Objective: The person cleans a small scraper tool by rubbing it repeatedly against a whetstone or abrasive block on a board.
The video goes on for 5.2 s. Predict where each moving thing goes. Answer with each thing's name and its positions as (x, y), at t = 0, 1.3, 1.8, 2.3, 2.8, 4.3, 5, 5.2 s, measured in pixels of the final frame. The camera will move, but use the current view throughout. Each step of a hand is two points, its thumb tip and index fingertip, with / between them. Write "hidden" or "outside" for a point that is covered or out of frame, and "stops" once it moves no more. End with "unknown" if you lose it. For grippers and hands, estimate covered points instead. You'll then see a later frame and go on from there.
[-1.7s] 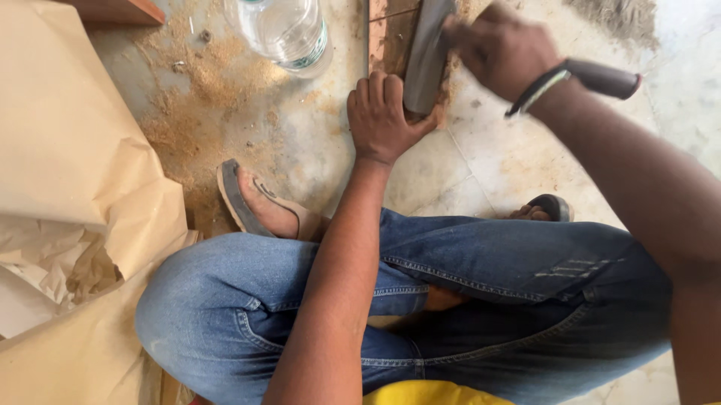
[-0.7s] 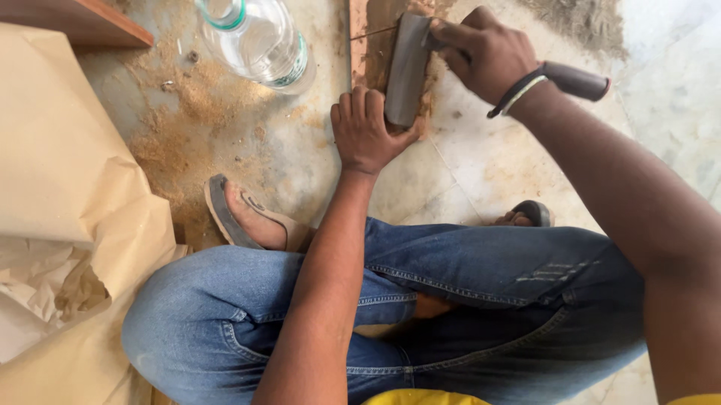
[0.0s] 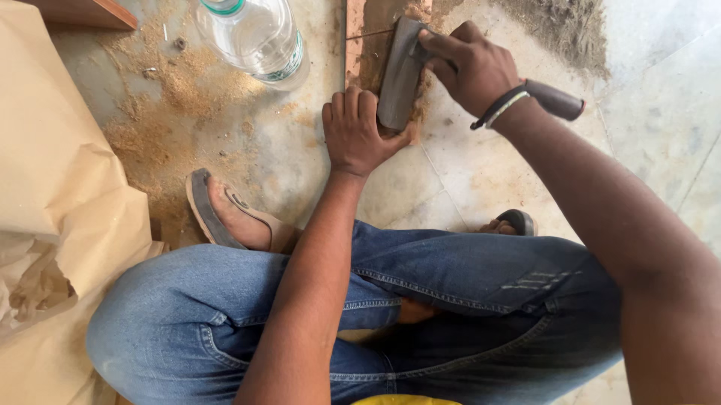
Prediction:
dark metal scraper with handle: (498, 79) (492, 84) (481, 114) (499, 92) (498, 94) (471, 126) (477, 121) (496, 93)
right hand: (429, 66)/(427, 42) (423, 66)/(415, 48) (414, 111)/(399, 92) (430, 97)/(411, 80) (425, 84)/(413, 66) (409, 130)/(394, 106) (408, 121)/(398, 98) (426, 70)/(423, 49)

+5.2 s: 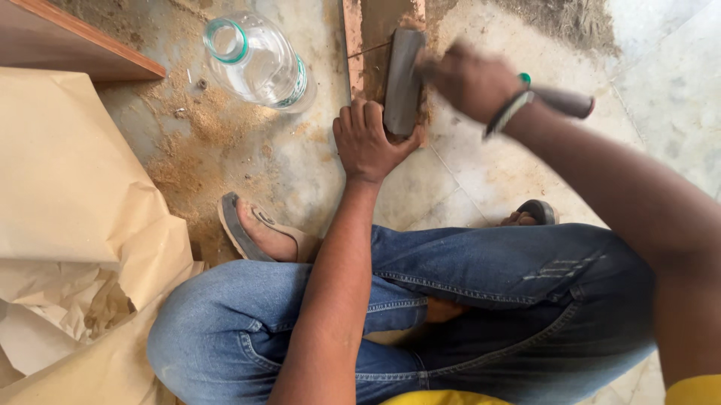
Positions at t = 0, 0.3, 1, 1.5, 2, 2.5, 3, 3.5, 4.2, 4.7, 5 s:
dark metal scraper with handle: (502, 89) (509, 72) (504, 81) (488, 119) (506, 78) (484, 134) (512, 69) (486, 126) (487, 126) (506, 74) (503, 96)
right hand: (429, 75)/(424, 54) (436, 71)/(427, 48) (432, 74)/(424, 51) (417, 114)/(407, 92) (426, 76)/(421, 58) (417, 137)/(404, 115) (443, 57)/(436, 38) (419, 118)/(403, 97) (420, 118)/(405, 98) (433, 72)/(421, 53) (424, 94)/(417, 79)

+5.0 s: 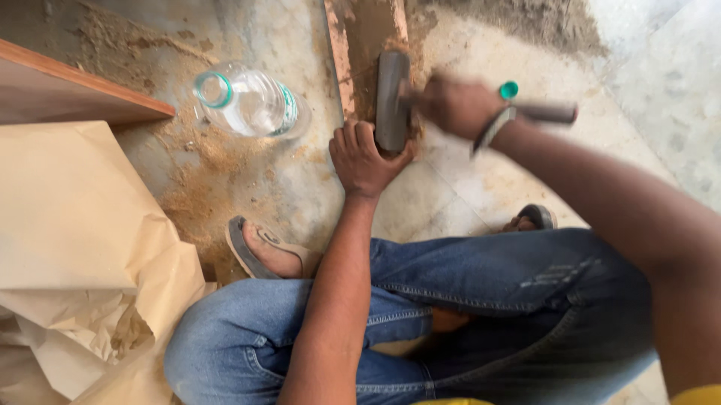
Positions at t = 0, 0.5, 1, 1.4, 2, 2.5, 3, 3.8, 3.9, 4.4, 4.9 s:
dark metal scraper with handle: (487, 106) (490, 93) (477, 122) (485, 98) (479, 136) (496, 83) (480, 135) (485, 114) (498, 79) (482, 127) (491, 88)
right hand: (410, 110)/(403, 96) (414, 103)/(400, 92) (417, 134)/(394, 116) (413, 100)/(399, 79) (410, 149)/(399, 130) (422, 81)/(415, 62) (412, 130)/(396, 111) (412, 117)/(398, 102) (420, 84)/(411, 70) (414, 126)/(396, 106) (420, 98)/(406, 76)

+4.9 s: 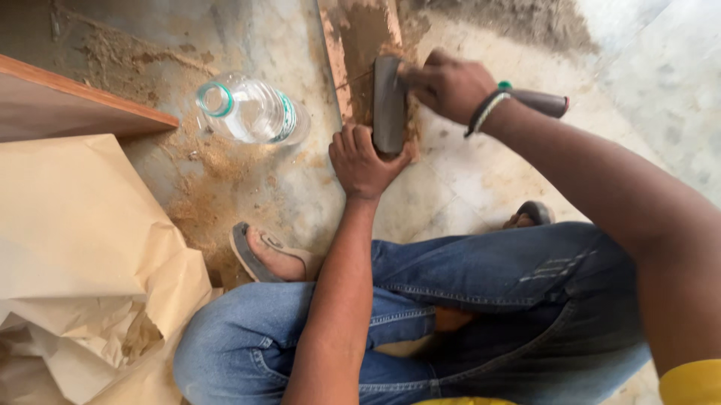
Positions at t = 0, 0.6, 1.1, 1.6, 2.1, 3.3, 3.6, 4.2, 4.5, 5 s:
dark metal scraper with handle: (481, 93) (471, 136) (492, 71) (514, 101) (478, 211) (461, 209) (461, 210) (461, 209) (461, 208) (471, 161)
left hand: (409, 142)/(369, 135) (412, 140)/(367, 135) (413, 143)/(373, 130) (410, 138)/(360, 107) (384, 162)/(420, 141) (429, 183)/(425, 140) (427, 183)/(422, 139) (418, 173)/(415, 144) (416, 172)/(414, 144) (445, 204)/(397, 120)
right hand: (413, 106)/(398, 85) (405, 139)/(389, 116) (431, 62)/(421, 49) (474, 72)/(468, 80) (470, 173)/(437, 191) (436, 188)/(427, 197) (435, 188)/(428, 196) (436, 184)/(425, 188) (437, 185)/(426, 188) (490, 143)/(451, 116)

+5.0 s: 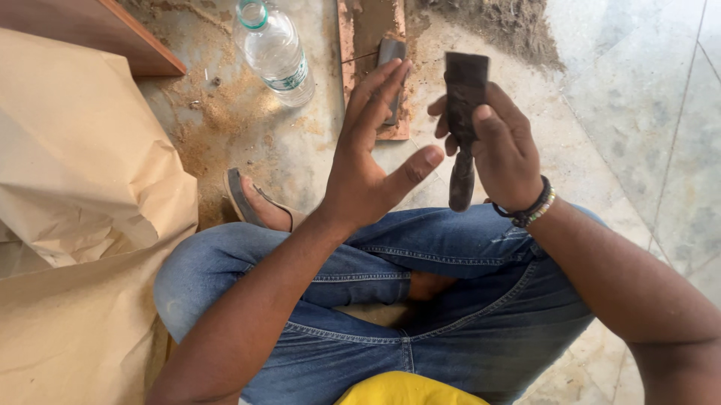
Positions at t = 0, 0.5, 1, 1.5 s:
dark metal scraper with handle: (464, 126) (455, 124) (448, 130) (451, 122)
left hand: (438, 157)/(403, 73) (449, 177)/(426, 93) (445, 171)/(425, 86) (416, 148)/(405, 69)
right hand: (485, 108)/(451, 83) (461, 116)/(446, 84) (448, 123)/(434, 90) (471, 108)/(447, 84)

